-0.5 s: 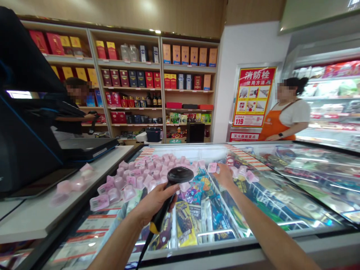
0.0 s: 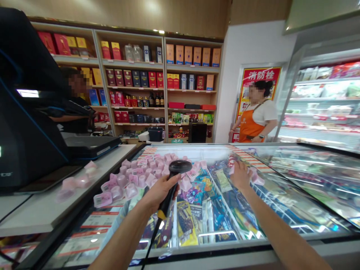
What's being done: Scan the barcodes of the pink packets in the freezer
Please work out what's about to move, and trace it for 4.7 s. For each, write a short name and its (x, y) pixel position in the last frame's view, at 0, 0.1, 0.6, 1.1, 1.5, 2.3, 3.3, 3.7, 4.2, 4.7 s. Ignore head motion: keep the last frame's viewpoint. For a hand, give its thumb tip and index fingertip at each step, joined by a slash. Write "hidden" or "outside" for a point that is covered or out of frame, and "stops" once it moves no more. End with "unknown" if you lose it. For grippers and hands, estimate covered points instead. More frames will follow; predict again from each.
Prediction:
black barcode scanner: (175, 178) (176, 178) (170, 185) (184, 184) (173, 179) (168, 186) (172, 180) (166, 182) (177, 182) (178, 182)
pink packet: hidden (196, 168) (195, 171) (210, 169) (229, 170) (228, 174) hidden hidden hidden hidden
pink packet: hidden hidden hidden hidden (203, 165) hidden (229, 168) (221, 169) stops
left hand: (181, 175)/(179, 183) (181, 176)/(179, 184) (176, 184)/(172, 193) (190, 182)/(186, 190) (178, 177)/(177, 185) (175, 183)/(172, 193) (177, 176)/(175, 185) (172, 179)/(171, 189) (182, 181)/(181, 189) (184, 180)/(181, 190)
right hand: (234, 173)/(232, 162) (216, 174)/(214, 163) (198, 176)/(198, 164) (212, 173)/(213, 161) (232, 173)/(230, 165) unknown

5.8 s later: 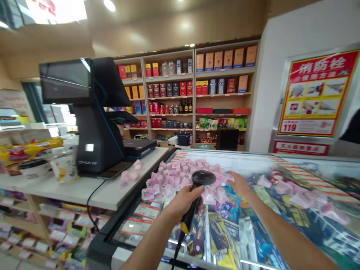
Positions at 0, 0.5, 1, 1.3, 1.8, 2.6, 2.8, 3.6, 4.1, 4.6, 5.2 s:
black barcode scanner: (199, 188) (212, 193) (214, 190) (199, 187) (199, 192) (212, 190) (201, 188) (203, 192) (212, 189) (191, 186) (195, 191)
pink packet: (229, 177) (243, 178) (245, 178) (263, 184) (267, 188) hidden hidden hidden hidden hidden hidden
pink packet: hidden hidden hidden hidden (223, 188) (243, 179) (254, 184) hidden hidden hidden hidden
pink packet: hidden hidden hidden hidden hidden hidden hidden (230, 178) (239, 177) (254, 181) (258, 185)
left hand: (204, 187)/(202, 196) (216, 193)/(214, 200) (220, 191)/(216, 199) (204, 187)/(202, 197) (205, 191)/(203, 202) (219, 191)/(216, 200) (207, 187)/(204, 197) (208, 192)/(205, 203) (218, 189)/(217, 197) (197, 185)/(195, 195) (201, 190)/(199, 200)
right hand: (231, 179)/(228, 172) (247, 177)/(247, 175) (245, 176)/(242, 174) (261, 185)/(258, 178) (222, 193)/(221, 185) (243, 179)/(243, 174) (253, 185)/(252, 181) (234, 175)/(232, 176) (244, 175)/(242, 175) (260, 181)/(259, 180) (222, 184)/(219, 182)

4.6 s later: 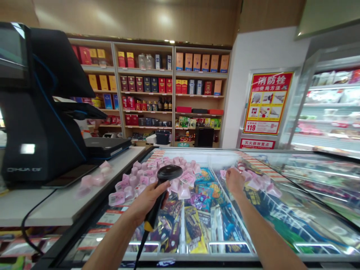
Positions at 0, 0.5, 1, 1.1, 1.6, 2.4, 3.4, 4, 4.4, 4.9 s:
black barcode scanner: (164, 184) (168, 189) (179, 187) (179, 186) (177, 187) (154, 188) (180, 189) (167, 187) (163, 189) (172, 191)
pink packet: hidden (191, 180) (208, 173) (209, 172) (217, 175) (217, 173) hidden hidden hidden hidden
pink packet: hidden hidden hidden hidden hidden hidden (211, 172) (223, 174) (224, 176) hidden
pink packet: hidden hidden hidden hidden hidden (185, 194) (185, 194) (185, 194) (185, 193) (210, 171)
left hand: (170, 182)/(168, 193) (174, 187)/(172, 197) (184, 186)/(181, 196) (185, 185)/(182, 195) (182, 187)/(180, 196) (159, 187)/(160, 195) (186, 189)/(183, 197) (173, 186)/(170, 197) (168, 188)/(166, 199) (176, 191)/(175, 202)
right hand: (228, 173)/(227, 173) (196, 180)/(194, 178) (213, 172)/(211, 171) (214, 173)/(212, 171) (223, 174)/(221, 173) (214, 172)/(213, 171) (215, 169)/(215, 171) (228, 173)/(228, 173) (188, 189)/(187, 183) (214, 168)/(212, 171)

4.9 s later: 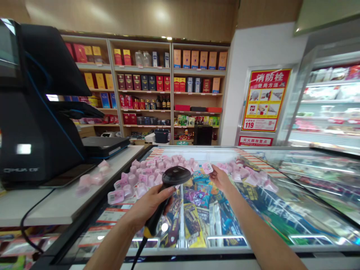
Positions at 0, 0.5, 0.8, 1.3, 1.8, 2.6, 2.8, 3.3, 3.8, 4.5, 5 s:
black barcode scanner: (170, 187) (170, 184) (162, 183) (159, 186) (170, 187) (169, 184) (165, 183) (159, 186) (162, 186) (170, 186) (162, 182)
pink packet: (208, 168) (214, 172) (222, 170) hidden hidden hidden hidden hidden hidden hidden hidden
pink packet: hidden hidden hidden (185, 171) (206, 170) (219, 169) (222, 169) hidden hidden hidden hidden
pink packet: hidden hidden hidden hidden hidden hidden hidden (194, 162) (194, 168) (202, 167) (222, 170)
left hand: (174, 188)/(173, 198) (175, 183)/(173, 192) (167, 181)/(166, 191) (163, 184)/(162, 196) (176, 187)/(173, 197) (174, 182)/(173, 192) (170, 182)/(168, 192) (164, 184)/(162, 197) (167, 185)/(165, 195) (175, 186)/(174, 194) (166, 181)/(165, 191)
right hand: (212, 166)/(210, 168) (214, 170)/(215, 166) (223, 172)/(224, 166) (190, 173)/(186, 166) (210, 166)/(208, 166) (218, 171)/(216, 167) (223, 171)/(222, 168) (195, 164)/(195, 161) (197, 169)/(196, 164) (206, 163)/(204, 162) (223, 169)/(221, 166)

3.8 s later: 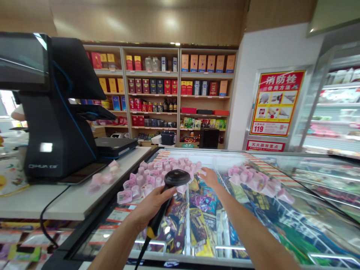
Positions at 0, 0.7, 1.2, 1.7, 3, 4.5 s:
black barcode scanner: (171, 189) (179, 189) (171, 185) (163, 185) (161, 189) (183, 192)
pink packet: (201, 172) (210, 171) (230, 175) hidden hidden hidden
pink packet: hidden hidden hidden (196, 168) (225, 174) hidden
left hand: (176, 188)/(174, 198) (184, 189)/(182, 198) (175, 184)/(174, 194) (168, 184)/(165, 195) (167, 189)/(164, 199) (189, 193)/(185, 204)
right hand: (204, 173)/(203, 168) (214, 167)/(212, 166) (231, 174)/(229, 171) (200, 166)/(196, 161) (224, 174)/(221, 170) (224, 170)/(223, 171)

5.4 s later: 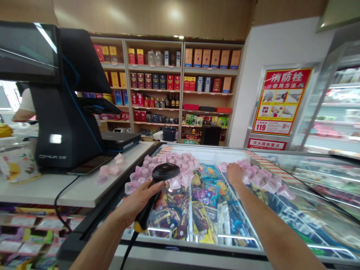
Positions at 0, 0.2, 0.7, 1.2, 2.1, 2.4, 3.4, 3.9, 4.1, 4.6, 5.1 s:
black barcode scanner: (160, 183) (158, 184) (166, 185) (177, 183) (164, 184) (165, 186) (170, 184) (162, 183) (158, 184) (153, 186) (175, 187)
pink packet: (223, 167) (224, 167) (230, 167) (230, 167) hidden hidden hidden hidden hidden hidden hidden
pink packet: hidden hidden (201, 169) (212, 164) (222, 164) (222, 164) hidden hidden hidden hidden hidden
pink packet: hidden hidden hidden hidden (188, 180) (187, 179) (218, 166) (225, 169) (228, 172) (228, 172) hidden
pink packet: hidden hidden hidden hidden hidden hidden hidden hidden hidden (196, 171) (212, 166)
left hand: (165, 182)/(164, 190) (164, 183)/(164, 191) (172, 185)/(169, 195) (181, 184)/(178, 193) (168, 184)/(167, 193) (168, 186)/(167, 195) (173, 185)/(172, 194) (166, 182)/(166, 189) (162, 183)/(162, 193) (159, 186)/(159, 195) (179, 187)/(176, 197)
right hand: (228, 167)/(228, 167) (211, 168)/(211, 161) (202, 174)/(200, 166) (214, 171)/(214, 160) (209, 171)/(210, 163) (184, 182)/(184, 173) (219, 164)/(217, 164) (223, 172)/(223, 166) (198, 172)/(199, 166) (198, 169)/(196, 169) (218, 165)/(215, 164)

